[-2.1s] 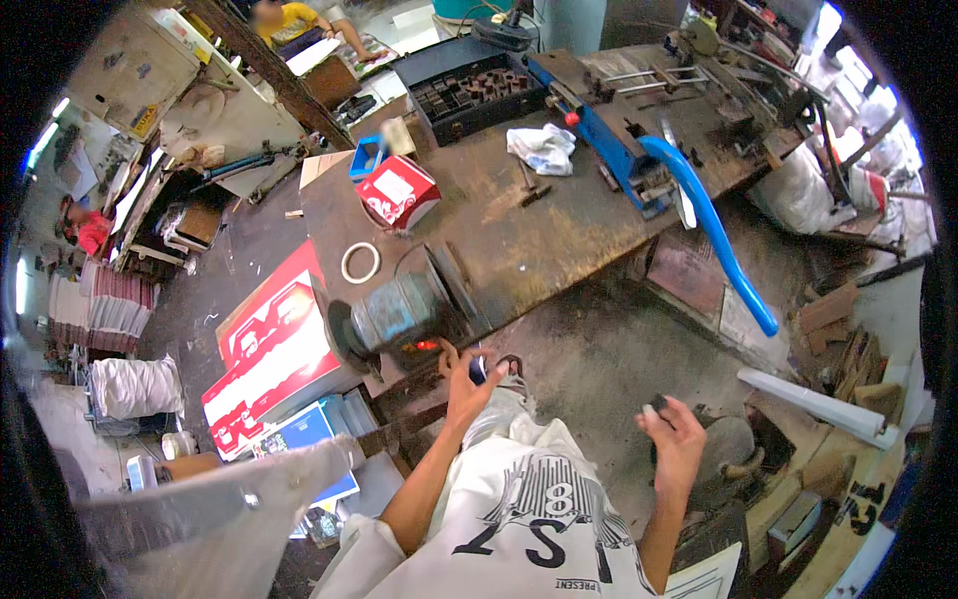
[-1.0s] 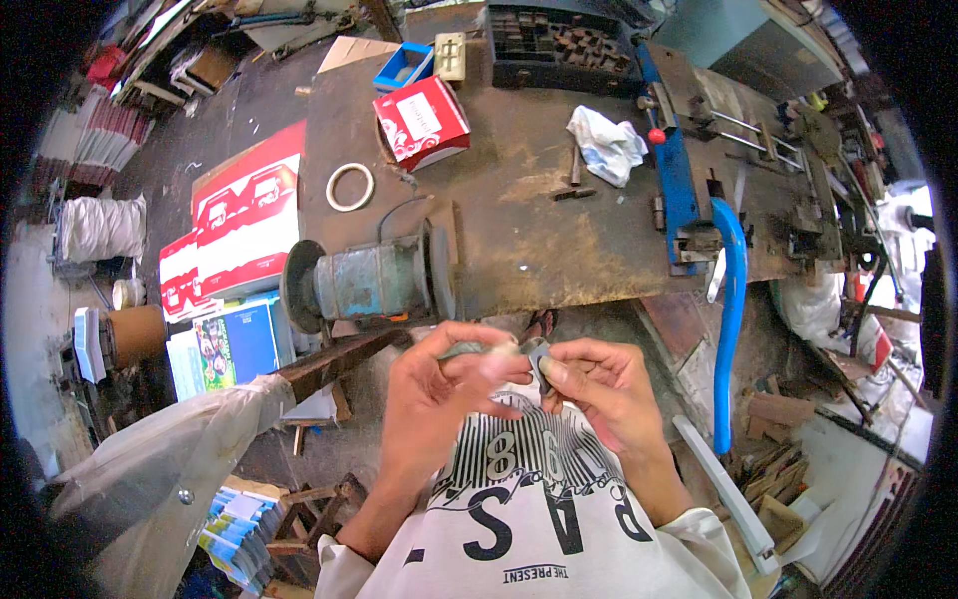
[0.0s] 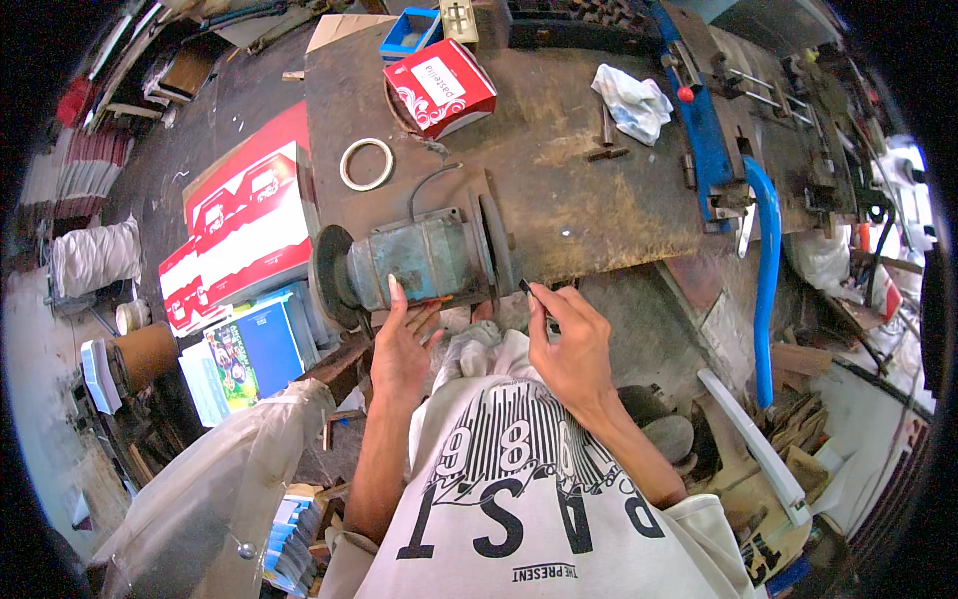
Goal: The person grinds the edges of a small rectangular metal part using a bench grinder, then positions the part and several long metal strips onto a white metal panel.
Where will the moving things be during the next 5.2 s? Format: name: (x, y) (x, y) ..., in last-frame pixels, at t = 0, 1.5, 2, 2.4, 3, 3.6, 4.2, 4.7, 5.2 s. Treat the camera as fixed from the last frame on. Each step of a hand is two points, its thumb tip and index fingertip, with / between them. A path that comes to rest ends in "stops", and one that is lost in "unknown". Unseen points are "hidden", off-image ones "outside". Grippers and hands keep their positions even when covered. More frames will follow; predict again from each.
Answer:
small rectangular metal piece: (527, 288) (539, 378) (532, 288) (519, 281) (520, 282) (568, 253) (607, 230) (630, 195) (622, 204)
left hand: (392, 288)/(426, 290) (520, 380)/(526, 378) (378, 284)/(431, 304) (380, 280)/(422, 289) (379, 282)/(422, 291) (379, 287)/(420, 293) (442, 326)/(451, 331) (485, 383)/(482, 371) (497, 407)/(505, 386)
right hand: (537, 313)/(537, 288) (554, 400)/(546, 366) (551, 297)/(540, 280) (536, 307)/(526, 280) (539, 301)/(529, 283) (538, 302)/(528, 281) (616, 245)/(612, 233) (634, 199)/(636, 192) (589, 346)/(588, 338)

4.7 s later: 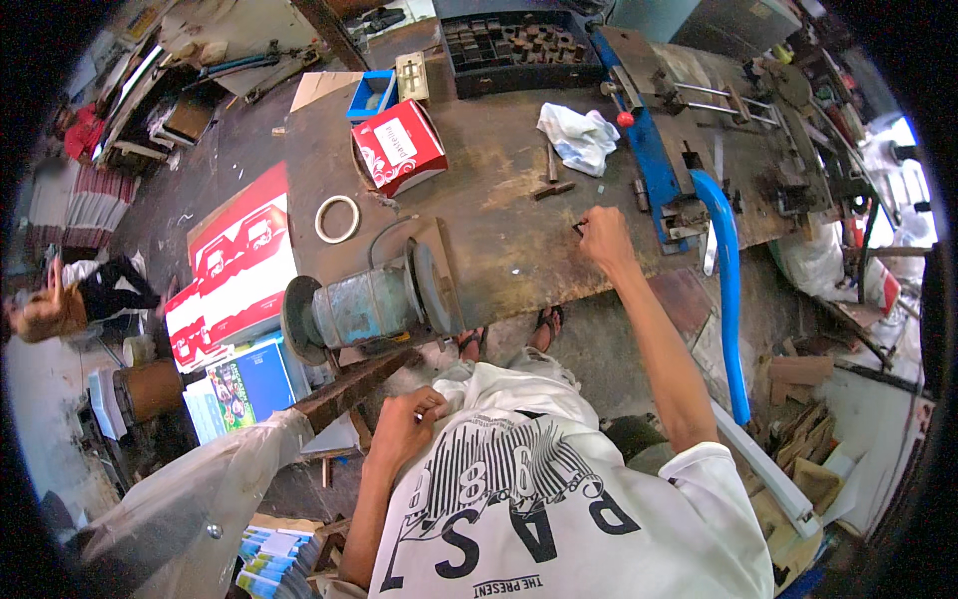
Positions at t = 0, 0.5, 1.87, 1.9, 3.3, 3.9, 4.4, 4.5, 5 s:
left hand: (443, 413)/(440, 403) (451, 434)/(459, 415) (431, 418)/(418, 418) (434, 414)/(424, 413) (428, 381)/(425, 383) (477, 369)/(473, 376) (495, 358)/(502, 381) (497, 362)/(496, 382) (512, 374)/(511, 385)
right hand: (585, 229)/(587, 222) (539, 375)/(539, 368) (606, 338)/(613, 342) (610, 335)/(619, 343) (564, 304)/(562, 329) (524, 339)/(532, 340) (509, 364)/(521, 370) (506, 365)/(520, 368) (522, 352)/(538, 357)

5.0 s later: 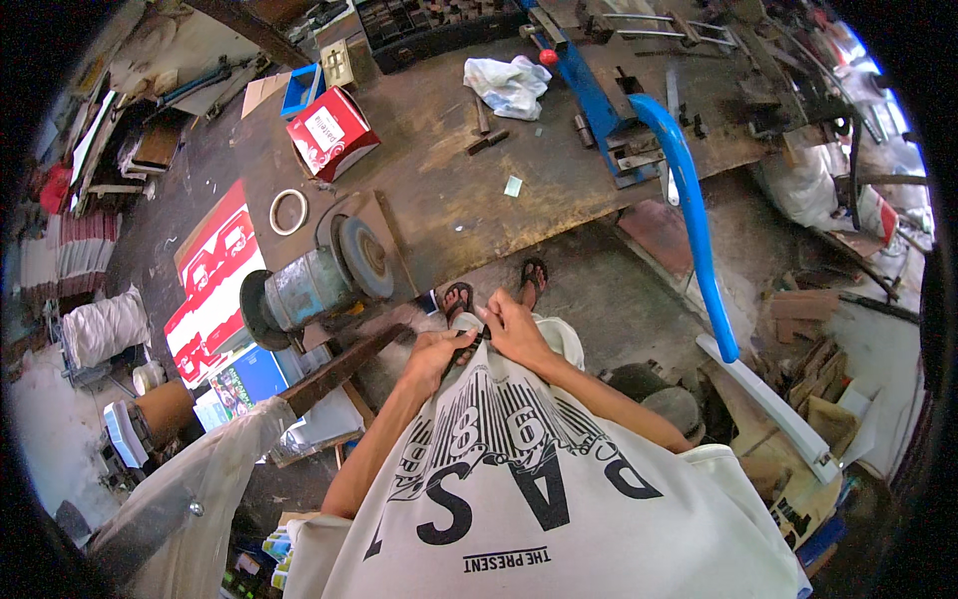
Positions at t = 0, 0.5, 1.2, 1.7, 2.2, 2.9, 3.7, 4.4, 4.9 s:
small rectangular metal piece: (513, 186) (513, 186) (513, 186) (513, 186) (513, 186) (513, 186) (512, 189) (433, 302) (418, 333)
left hand: (475, 332)/(477, 344) (478, 331)/(481, 338) (473, 327)/(476, 342) (473, 322)/(468, 352) (429, 116)/(420, 110) unknown
right hand: (482, 308)/(499, 312) (486, 310)/(502, 311) (484, 316)/(490, 311) (487, 315)/(491, 312) (403, 447)/(366, 416) (362, 521)/(336, 517) (510, 199)/(520, 181) (469, 285)/(450, 280) (437, 312)/(428, 323)

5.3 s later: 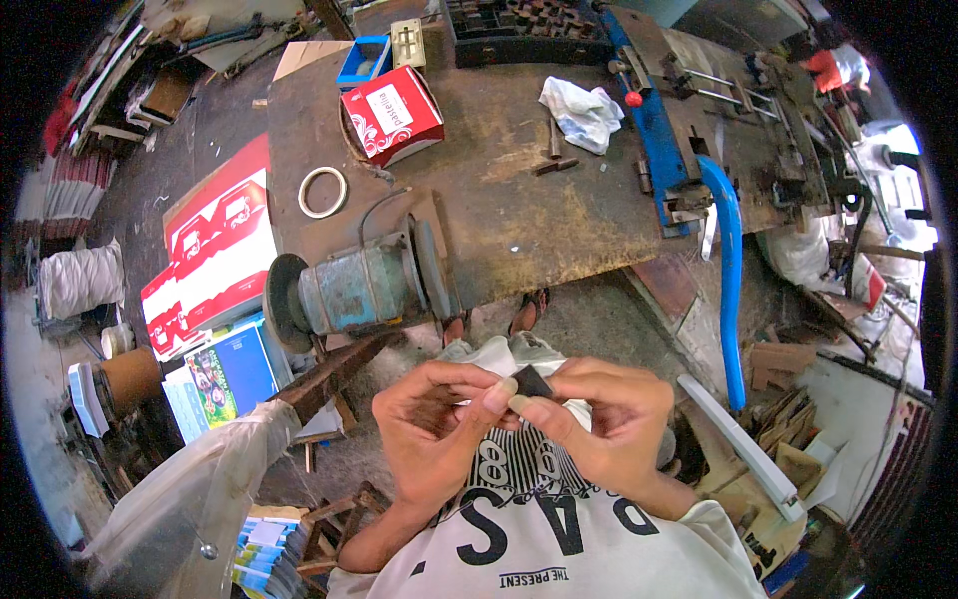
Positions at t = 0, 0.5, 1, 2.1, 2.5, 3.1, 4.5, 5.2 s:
small rectangular metal piece: (531, 385) (521, 425) (543, 410) (499, 324) (484, 316) (463, 305) (498, 311) (514, 255)
left hand: (499, 388)/(490, 377) (497, 416)/(488, 405) (529, 426)/(469, 374) (424, 369)/(425, 352) (436, 368)/(447, 358) (331, 309)/(381, 320) stops
right hand: (530, 410)/(531, 378) (530, 444)/(538, 420) (584, 431)/(581, 417) (510, 336)/(509, 324) (496, 326)/(496, 313) (472, 336)/(474, 310) (502, 328)/(497, 313) (519, 266)/(514, 262)

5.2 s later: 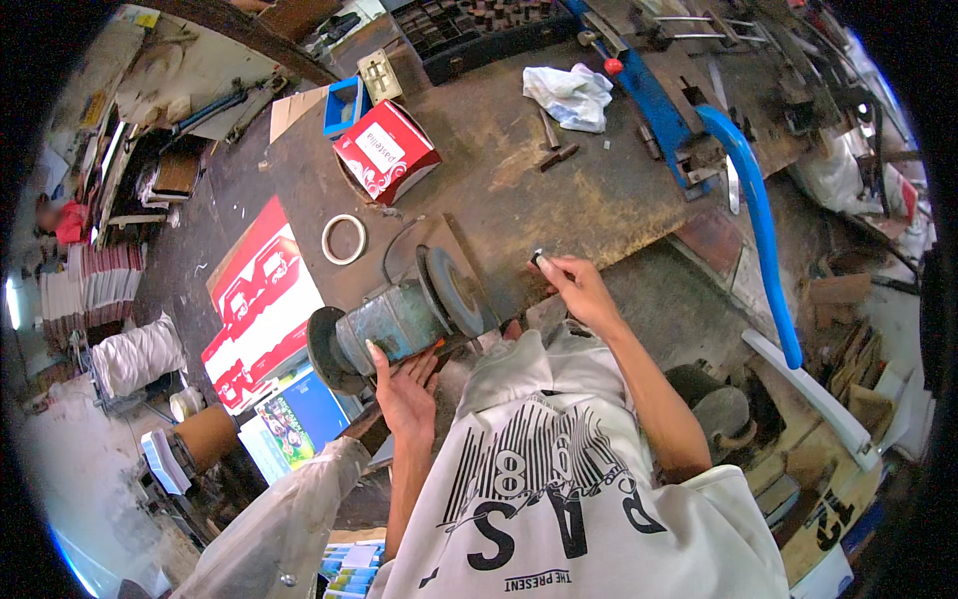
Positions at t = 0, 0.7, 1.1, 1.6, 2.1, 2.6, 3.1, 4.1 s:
small rectangular metal piece: (536, 259) (485, 320) (487, 321) (489, 322) (493, 324) (624, 422) (622, 559) (639, 555)
left hand: (368, 353)/(421, 343) (368, 354)/(418, 345) (369, 352)/(424, 345) (370, 352)/(421, 343) (386, 350)/(428, 346) (552, 424)/(551, 413) (585, 501)/(583, 492) (568, 513)/(559, 502)
right hand: (544, 269)/(539, 265) (514, 336)/(497, 318) (509, 335)/(495, 321) (516, 331)/(496, 316) (515, 328)/(508, 315) (624, 443)/(634, 415) (621, 566)/(620, 563) (638, 562)/(635, 557)

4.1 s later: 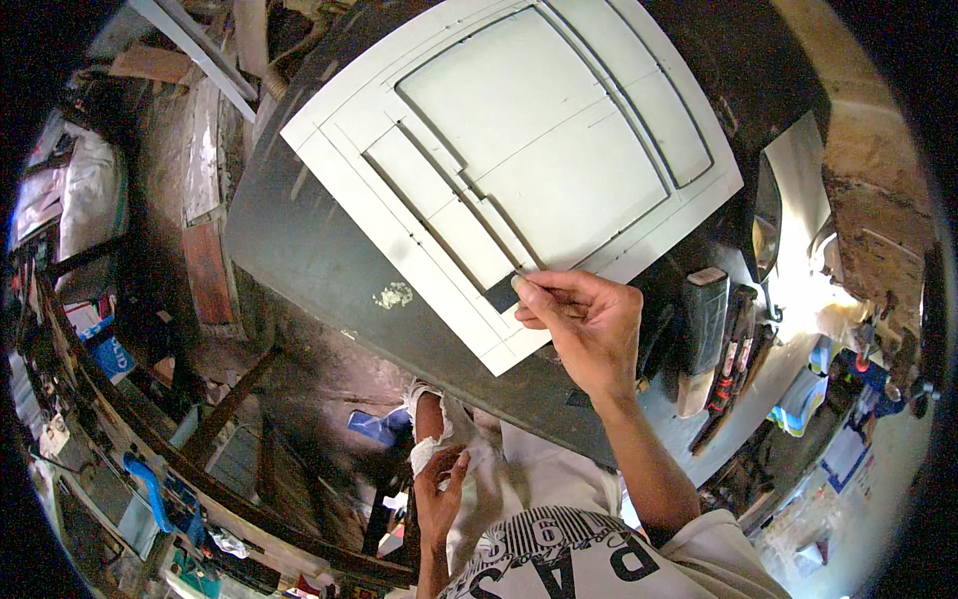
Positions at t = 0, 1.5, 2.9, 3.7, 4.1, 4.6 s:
small rectangular metal piece: (504, 294) (502, 289) (504, 291) (514, 461) (493, 271) (487, 288)
black-wrapped wooden mallet block: (700, 338) (700, 338) (700, 338) (700, 338) (695, 328) (753, 356)
left hand: (463, 456)/(463, 451) (463, 458)/(461, 451) (459, 459)/(456, 452) (495, 454)/(503, 429) (455, 294)/(475, 261) (470, 298)/(441, 212)
right hand: (526, 282)/(524, 280) (525, 280)/(523, 276) (528, 284)/(526, 280) (521, 441)/(505, 429) (690, 349)/(731, 296) (722, 393)/(763, 305)

